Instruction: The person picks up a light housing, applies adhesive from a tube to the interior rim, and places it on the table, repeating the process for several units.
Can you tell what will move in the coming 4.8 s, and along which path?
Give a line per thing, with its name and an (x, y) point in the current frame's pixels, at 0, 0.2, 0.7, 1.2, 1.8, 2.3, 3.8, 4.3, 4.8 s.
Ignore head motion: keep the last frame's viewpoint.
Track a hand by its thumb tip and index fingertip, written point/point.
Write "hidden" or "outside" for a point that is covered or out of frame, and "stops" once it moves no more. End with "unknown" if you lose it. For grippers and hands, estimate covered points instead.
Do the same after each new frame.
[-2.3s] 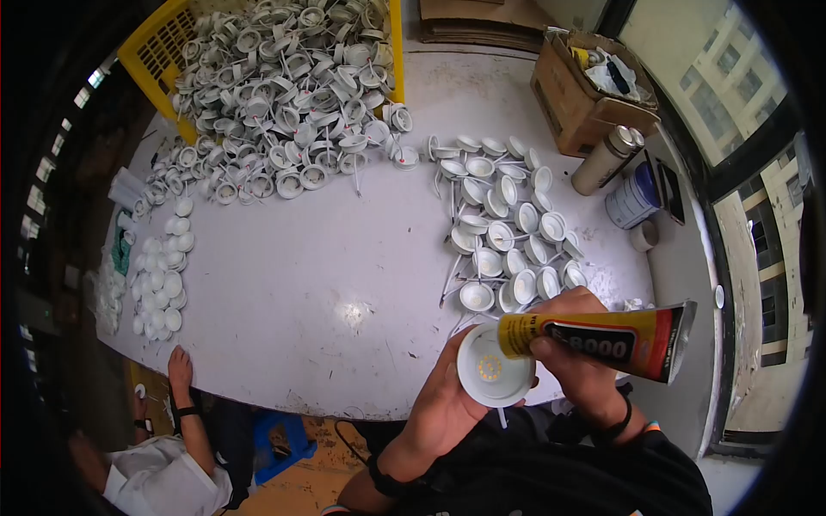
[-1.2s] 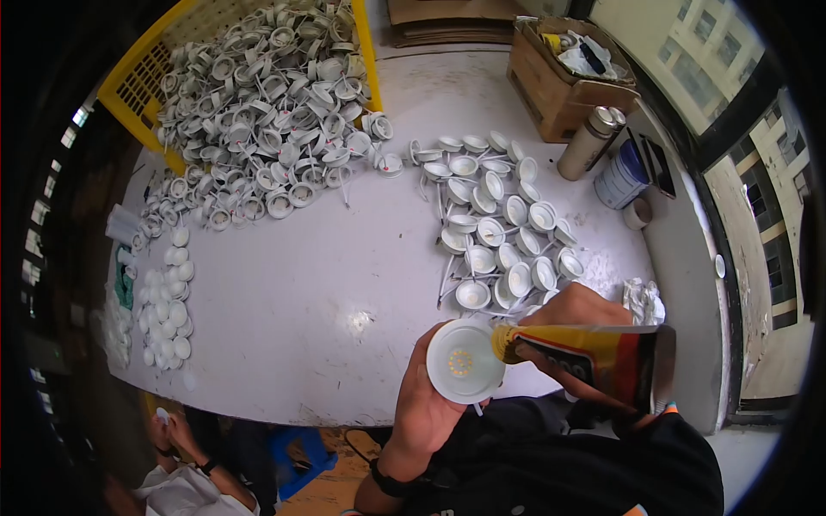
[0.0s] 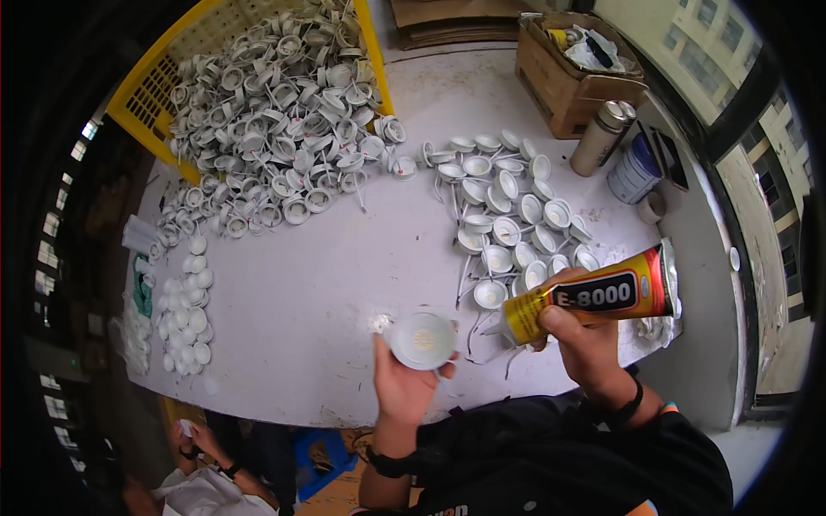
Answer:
yellow E-8000 adhesive tube: (591, 295) (596, 277) (588, 239) (596, 226) (603, 274) (584, 309) (574, 327) (573, 285) (578, 270)
white round light housing: (422, 341) (345, 334) (297, 345) (297, 345) (297, 345) hidden hidden hidden hidden
white round light housing: (470, 240) (470, 240) (470, 240) (448, 256) (462, 314) (486, 346) (474, 346) (458, 345) (349, 330)
left hand: (375, 333)/(424, 314) (328, 328)/(345, 326) (386, 277)/(388, 277) (442, 261)/(436, 271) (413, 322)/(460, 305) (443, 345)/(485, 320) (435, 345)/(468, 323) (417, 341)/(460, 322) (327, 327)/(350, 324)
right hand: (540, 318)/(540, 292) (562, 290)/(558, 283) (562, 248)/(556, 251) (574, 233)/(567, 235) (566, 285)/(563, 272) (523, 324)/(528, 297) (506, 365)/(508, 345) (515, 314)/(516, 291) (546, 287)/(542, 279)

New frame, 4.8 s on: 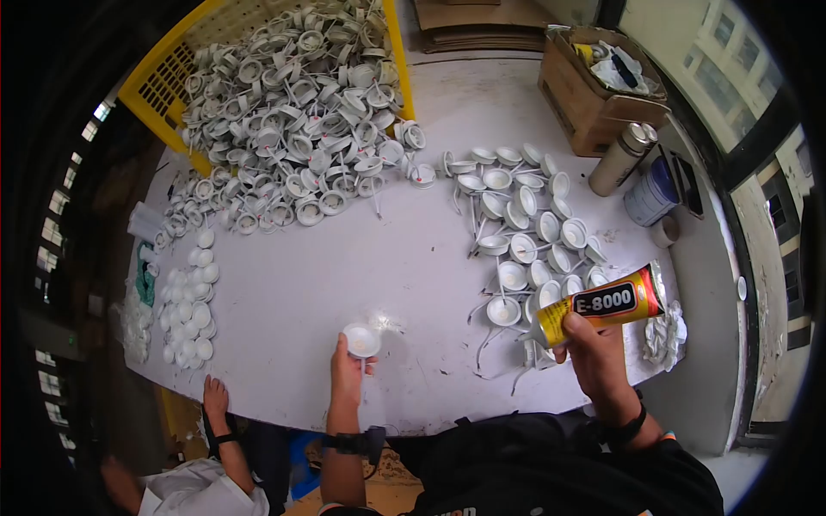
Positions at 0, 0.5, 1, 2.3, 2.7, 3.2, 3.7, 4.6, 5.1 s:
yellow E-8000 adhesive tube: (601, 303) (610, 274) (623, 254) (616, 345) (612, 352) (615, 360) (616, 364) (620, 302) (613, 290)
white round light housing: (360, 341) (312, 323) (312, 323) (312, 323) hidden hidden hidden hidden hidden
white round light housing: (493, 244) (493, 244) (496, 243) (519, 374) (520, 375) (516, 368) (524, 370) (436, 349) (313, 333)
left hand: (337, 336)/(361, 334) (338, 303)/(336, 298) (493, 242)/(491, 256) (474, 365)/(513, 343) (474, 369)/(514, 344) (468, 363)/(506, 341) (460, 364)/(490, 339) (386, 339)/(423, 329) (302, 328)/(295, 332)
right hand: (570, 319)/(565, 308) (585, 283)/(581, 279) (602, 260)/(596, 260) (558, 352)/(566, 326) (557, 359)/(562, 333) (562, 352)/(566, 332) (560, 391)/(562, 373) (582, 322)/(578, 307) (581, 304)/(577, 295)

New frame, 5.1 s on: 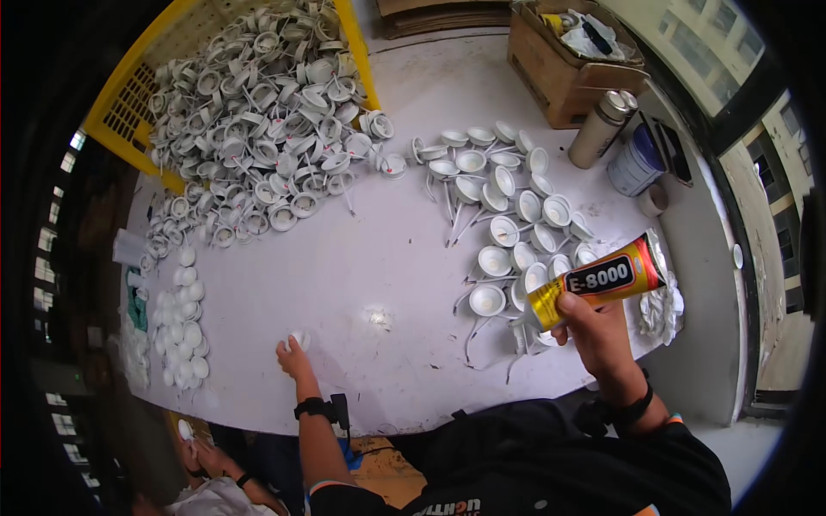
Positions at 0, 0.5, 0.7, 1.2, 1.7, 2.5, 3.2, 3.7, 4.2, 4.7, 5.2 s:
yellow E-8000 adhesive tube: (598, 280) (611, 268) (614, 269) (609, 286) (607, 351) (590, 363) (588, 381) (593, 385) (561, 348) (599, 307) (608, 270)
white round light housing: (298, 342) (279, 349) (279, 349) (279, 349) (279, 349) (279, 349) (279, 349) (279, 349) hidden hidden hidden
white round light housing: (487, 301) (489, 299) (487, 299) (430, 354) (481, 384) (485, 396) (482, 391) (474, 383) (478, 380) (331, 339) (285, 359)
left hand: (289, 336)/(283, 339) (478, 300)/(467, 309) (482, 300)/(468, 307) (427, 347)/(448, 337) (436, 371)/(471, 344) (441, 384)/(478, 350) (436, 382)/(472, 351) (430, 379)/(458, 348) (435, 371)/(471, 344) (313, 338)/(334, 331) (309, 322)/(297, 320)
right hand: (562, 299)/(558, 287) (582, 282)/(574, 277) (587, 282)/(577, 278) (586, 300)/(573, 284) (545, 367)/(551, 336) (527, 372)/(532, 345) (525, 372)/(527, 357) (537, 420)/(534, 390) (495, 363)/(501, 341) (563, 322)/(560, 306) (578, 282)/(573, 276)

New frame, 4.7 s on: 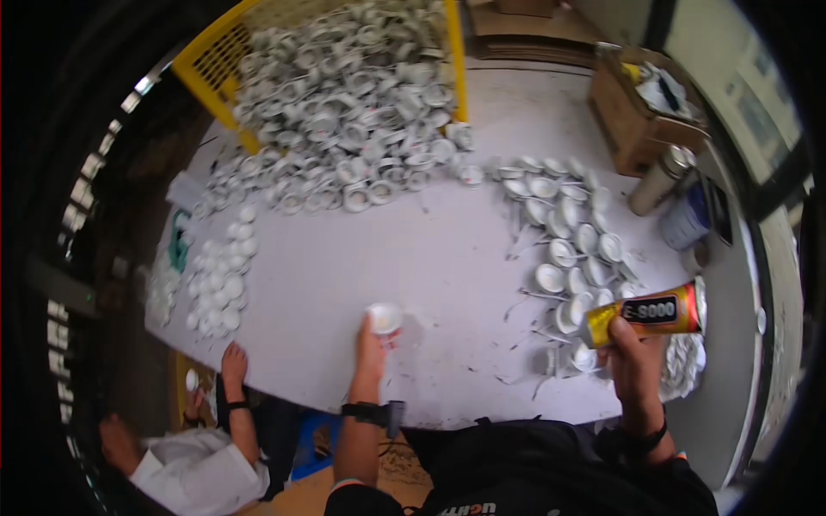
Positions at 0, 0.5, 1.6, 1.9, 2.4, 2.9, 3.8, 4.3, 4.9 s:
yellow E-8000 adhesive tube: (645, 313) (654, 289) (659, 291) (665, 311) (660, 324) (662, 326) (644, 347) (641, 348) (631, 359)
white round light housing: (383, 319) (327, 330) (327, 330) (327, 330) (327, 330) (327, 330) (327, 330) hidden hidden
white round light housing: (550, 277) (550, 277) (482, 301) (510, 333) (523, 359) (529, 363) (552, 363) stops
left hand: (366, 314)/(386, 314) (365, 299)/(353, 294) (481, 303)/(491, 303) (480, 330)/(508, 326) (518, 359)/(510, 333) (511, 352)/(518, 341) (511, 359)/(540, 332) (512, 365)/(548, 339) (516, 365)/(550, 343)
right hand: (617, 321)/(613, 311) (630, 294)/(625, 291) (641, 292)/(635, 287) (634, 320)/(632, 304) (627, 336)/(624, 320) (630, 338)/(625, 321) (591, 352)/(599, 328) (590, 348)/(596, 327) (583, 359)/(589, 336)

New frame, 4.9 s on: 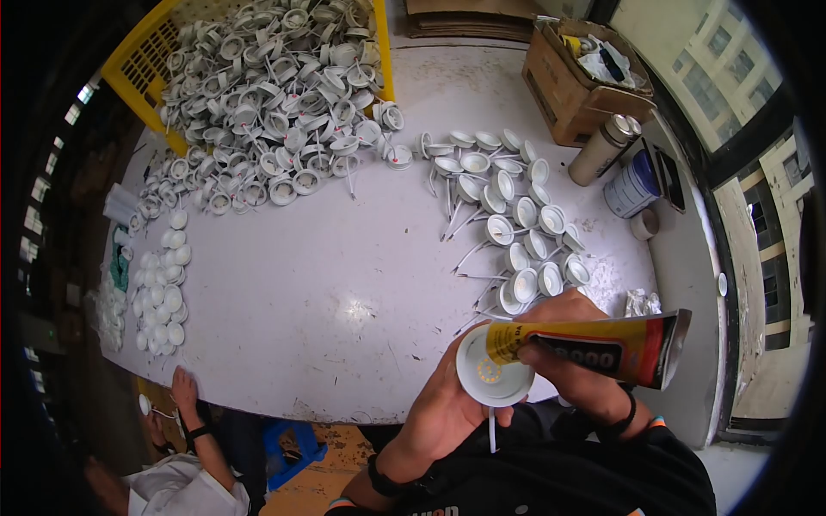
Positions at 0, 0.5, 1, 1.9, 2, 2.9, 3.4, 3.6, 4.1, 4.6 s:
yellow E-8000 adhesive tube: (585, 348) (597, 362) (582, 355) (641, 281) (642, 271) (637, 256) (631, 296) (622, 321) (603, 336) (603, 337)
white round light housing: (494, 365) (490, 366) (499, 370) (325, 319) (310, 318) (297, 321) (297, 321) (297, 321) (297, 321) hidden
white round light housing: (524, 285) (524, 285) (524, 285) (524, 285) (524, 285) (513, 287) (461, 326) (483, 349) (495, 359) (503, 360)
left hand: (451, 362)/(489, 331) (435, 363)/(468, 327) (437, 360)/(469, 326) (310, 313)/(314, 318) (304, 312)/(291, 315) (504, 280)/(492, 273) (447, 320)/(474, 316) (433, 335)/(478, 323) (449, 352)/(487, 329) (456, 353)/(492, 325)
right hand: (527, 351)/(531, 326) (547, 362)/(547, 336) (510, 381)/(513, 357) (616, 289)/(608, 280) (617, 277)/(610, 270) (620, 252)/(614, 249) (599, 306)/(594, 288) (575, 331)/(578, 308) (543, 337)/(551, 313) (540, 338)/(548, 314)

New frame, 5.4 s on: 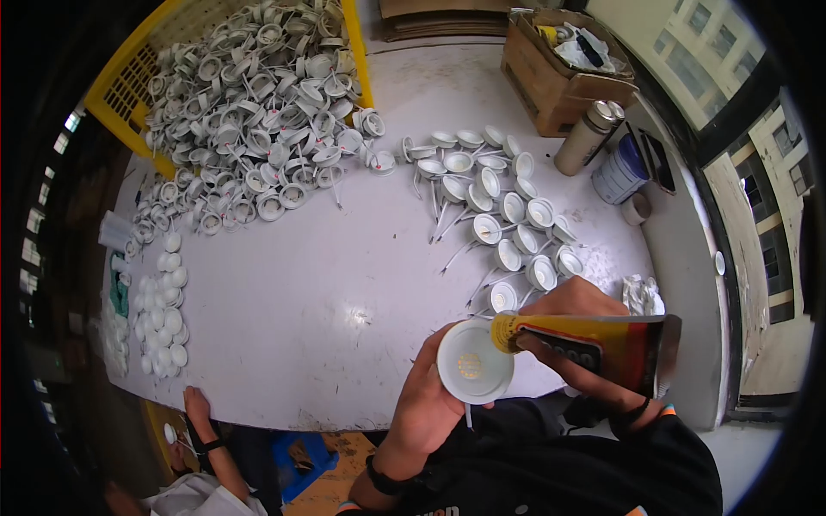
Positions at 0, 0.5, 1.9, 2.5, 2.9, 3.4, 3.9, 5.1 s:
yellow E-8000 adhesive tube: (587, 348) (568, 342) (614, 248) (617, 255) (601, 268) (576, 293) (584, 288) (583, 290)
white round light housing: (475, 361) (484, 353) (303, 325) stops
white round light housing: (503, 298) (503, 298) (503, 298) (487, 287) (472, 314) (507, 340) stops
left hand: (430, 356)/(464, 328) (430, 349)/(466, 323) (443, 302)/(440, 296) (480, 292)/(469, 291) (467, 316)/(465, 303) (506, 332)/(497, 310) (503, 331)/(500, 314) (509, 328)/(502, 313)
right hand: (529, 343)/(527, 323) (503, 373)/(501, 353) (590, 256)/(581, 255) (593, 262)/(583, 258) (576, 275)/(567, 267) (544, 289)/(535, 285) (556, 284)/(544, 285) (558, 286)/(545, 288)

